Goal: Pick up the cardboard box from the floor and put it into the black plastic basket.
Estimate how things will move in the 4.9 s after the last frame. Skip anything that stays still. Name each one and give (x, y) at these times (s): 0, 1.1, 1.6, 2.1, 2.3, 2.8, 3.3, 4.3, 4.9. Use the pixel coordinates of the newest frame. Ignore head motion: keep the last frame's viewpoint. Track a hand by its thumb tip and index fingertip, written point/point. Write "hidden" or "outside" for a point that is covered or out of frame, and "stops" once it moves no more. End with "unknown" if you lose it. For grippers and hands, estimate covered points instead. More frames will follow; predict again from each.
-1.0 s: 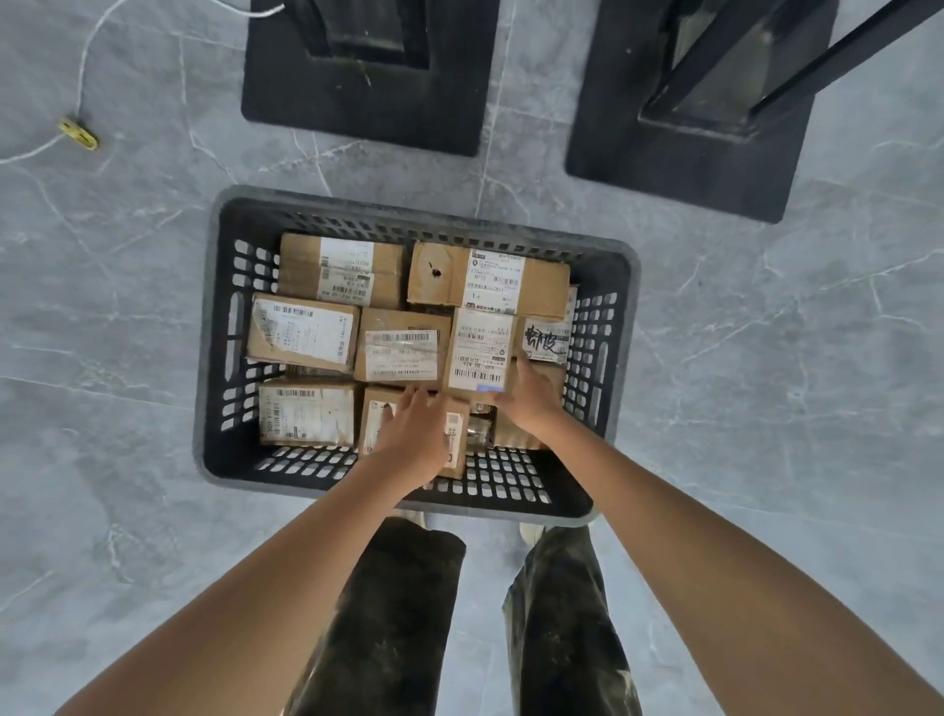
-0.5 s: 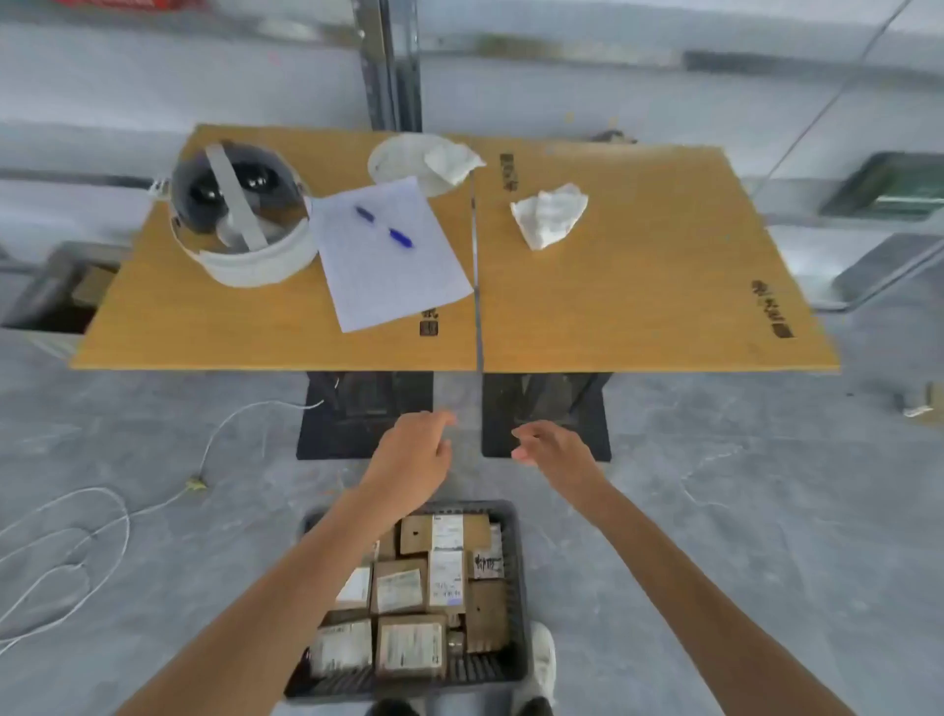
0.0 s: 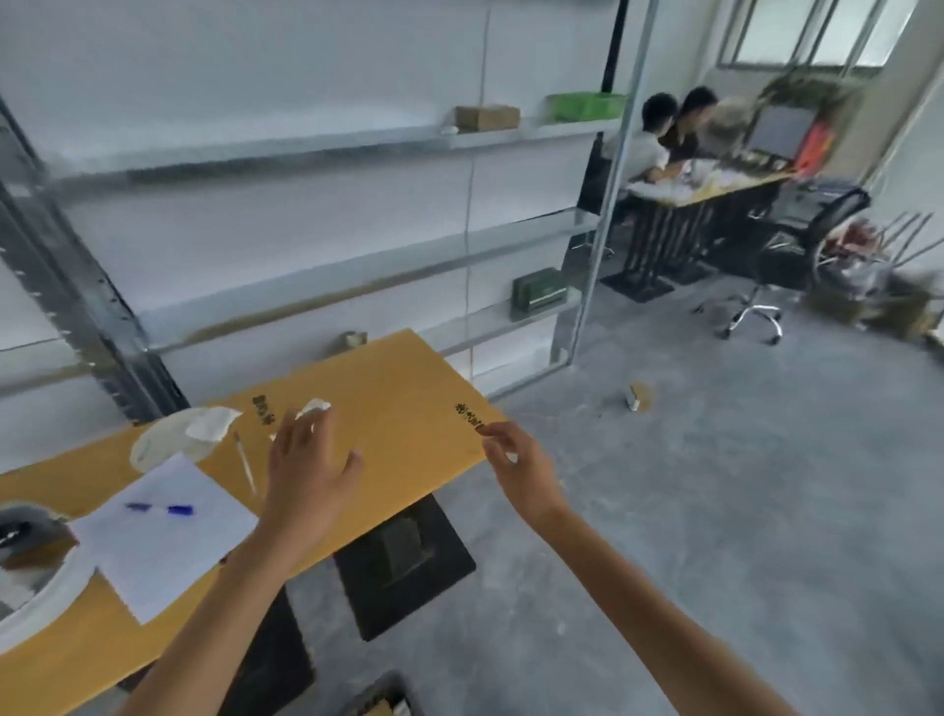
small cardboard box with white label marked 9500: (639, 396) (639, 396) (639, 396) (639, 396) (639, 396) (639, 396) (639, 394) (627, 188) (588, 160)
left hand: (355, 446)/(338, 410) (689, 300)/(668, 286) (690, 265)/(667, 273) (670, 253)/(652, 269) (659, 267)/(650, 277) (641, 307)/(643, 303) (619, 382)/(620, 384) (634, 171)/(617, 181) (590, 153)/(580, 159)
right hand: (486, 438)/(478, 434) (763, 307)/(757, 310) (726, 280)/(728, 282) (712, 275)/(718, 284) (700, 284)/(704, 293) (671, 327)/(672, 333) (630, 396)/(647, 388) (643, 183)/(634, 188) (614, 151)/(594, 156)

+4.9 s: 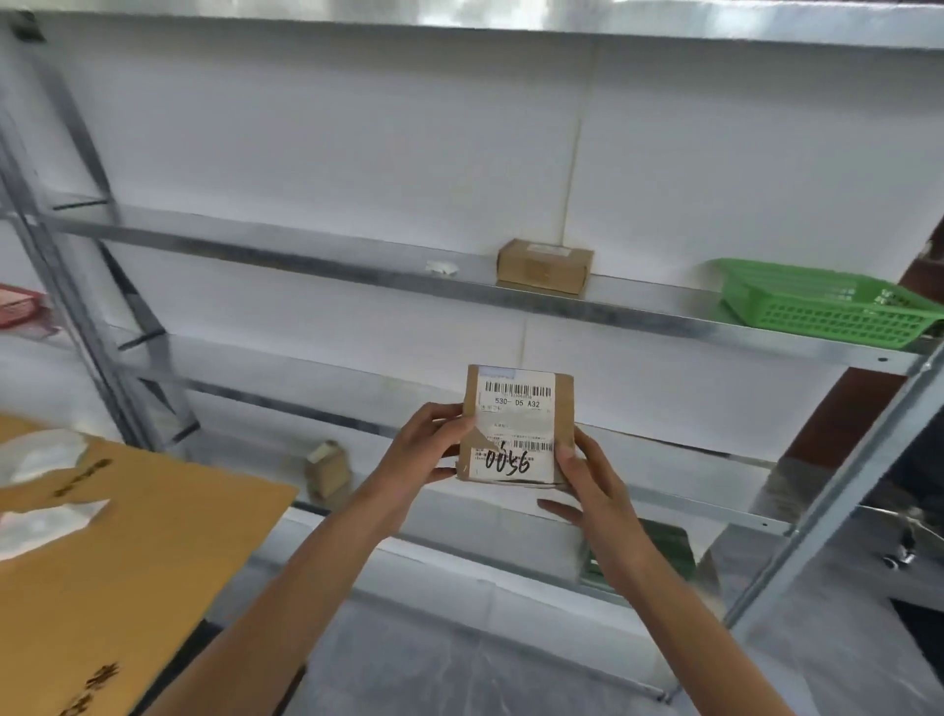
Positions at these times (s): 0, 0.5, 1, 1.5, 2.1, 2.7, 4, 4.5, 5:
small cardboard box with white label marked 9500: (516, 427) (238, 485) (35, 585) outside outside outside outside outside outside
left hand: (475, 417)/(473, 416) (154, 484)/(185, 475) outside outside outside outside outside outside outside
right hand: (560, 448)/(556, 424) (247, 501)/(284, 485) (29, 607)/(92, 575) outside outside outside outside outside outside

